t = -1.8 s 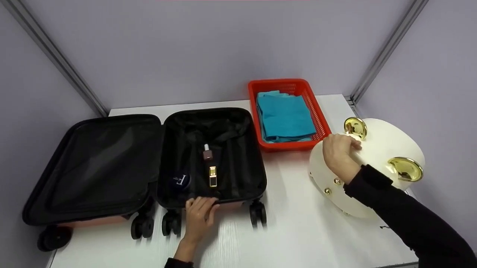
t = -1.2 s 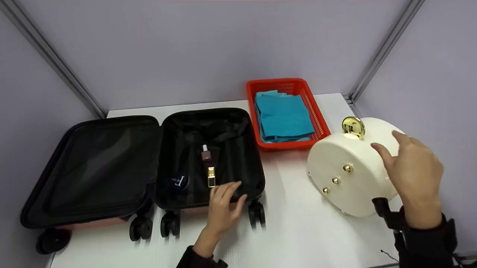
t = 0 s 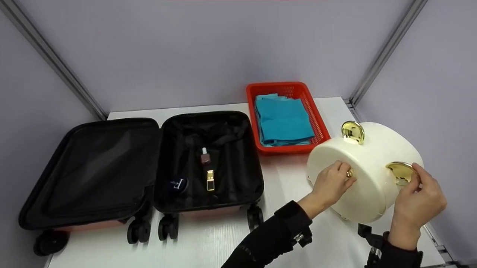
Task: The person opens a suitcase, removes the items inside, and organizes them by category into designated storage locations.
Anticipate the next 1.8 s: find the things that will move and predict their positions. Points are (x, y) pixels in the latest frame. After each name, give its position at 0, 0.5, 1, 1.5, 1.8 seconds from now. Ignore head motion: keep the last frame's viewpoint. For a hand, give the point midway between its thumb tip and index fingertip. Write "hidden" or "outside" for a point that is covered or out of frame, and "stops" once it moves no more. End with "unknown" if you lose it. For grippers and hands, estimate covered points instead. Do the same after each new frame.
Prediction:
cream arched top drawer with gold knob: (352, 173) (348, 175) (343, 183) (338, 186) (337, 187)
left hand: (352, 175) (347, 177) (333, 189) (325, 198) (326, 200)

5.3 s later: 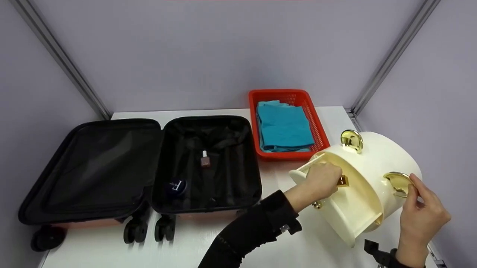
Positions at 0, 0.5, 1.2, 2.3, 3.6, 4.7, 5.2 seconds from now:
gold lipstick: (342, 181) (340, 194) (336, 191) (336, 191) hidden hidden hidden
cream arched top drawer with gold knob: (335, 196) (335, 196) (335, 196) (335, 193) (347, 182) stops
left hand: (333, 181) (337, 187) (333, 178) (322, 200) (340, 185) (331, 196) (320, 205)

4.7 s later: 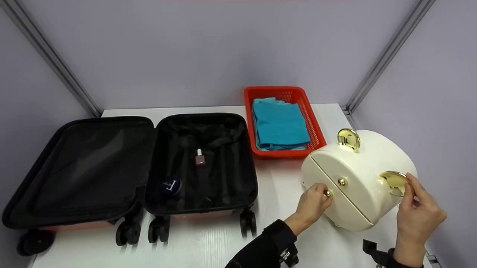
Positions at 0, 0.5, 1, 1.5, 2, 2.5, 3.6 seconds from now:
round navy compact: (171, 187) (171, 187) (171, 187) (171, 187) (171, 187) hidden (223, 150)
cream rectangular middle drawer with gold knob: (329, 194) (326, 198) (324, 203) stops
left hand: (328, 195) (317, 204) (309, 211) (285, 189) (212, 157) (181, 176) (221, 148)

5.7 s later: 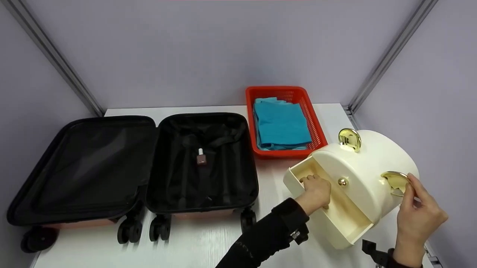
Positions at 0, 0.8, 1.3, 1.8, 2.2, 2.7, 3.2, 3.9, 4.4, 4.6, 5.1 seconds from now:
cream rectangular middle drawer with gold knob: (327, 207) (327, 207) (325, 205) (327, 202) (330, 195) stops
cream curved bottom drawer with gold knob: hidden hidden hidden hidden hidden (329, 212) (322, 203) (323, 204) (317, 209) (313, 212) (311, 213)
left hand: (324, 198) (316, 192) (310, 210) (317, 206) (327, 198) (331, 194) (319, 202) (317, 205) (304, 214) (299, 219) (294, 222)

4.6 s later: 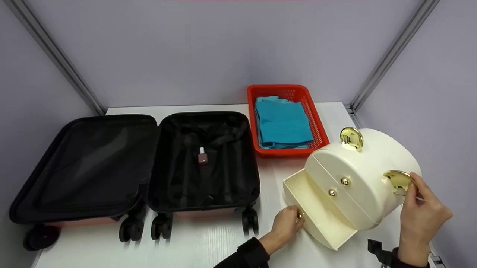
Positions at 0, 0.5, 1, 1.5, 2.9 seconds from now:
left hand: (300, 218) (295, 222) (260, 177) (222, 145) (205, 159)

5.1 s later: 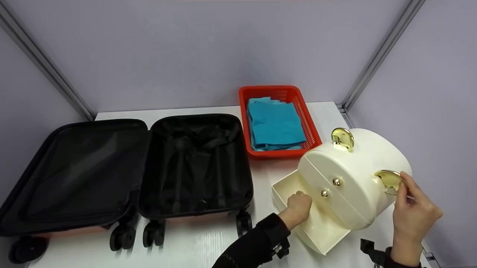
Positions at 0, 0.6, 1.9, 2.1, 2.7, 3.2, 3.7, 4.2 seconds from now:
cream curved bottom drawer with gold knob: (312, 218) (312, 218) (306, 213) (306, 214) (311, 210) (317, 204) stops
left hand: (302, 207) (303, 206) (290, 223) (290, 222) (299, 216) (308, 206) (313, 199) (313, 203)

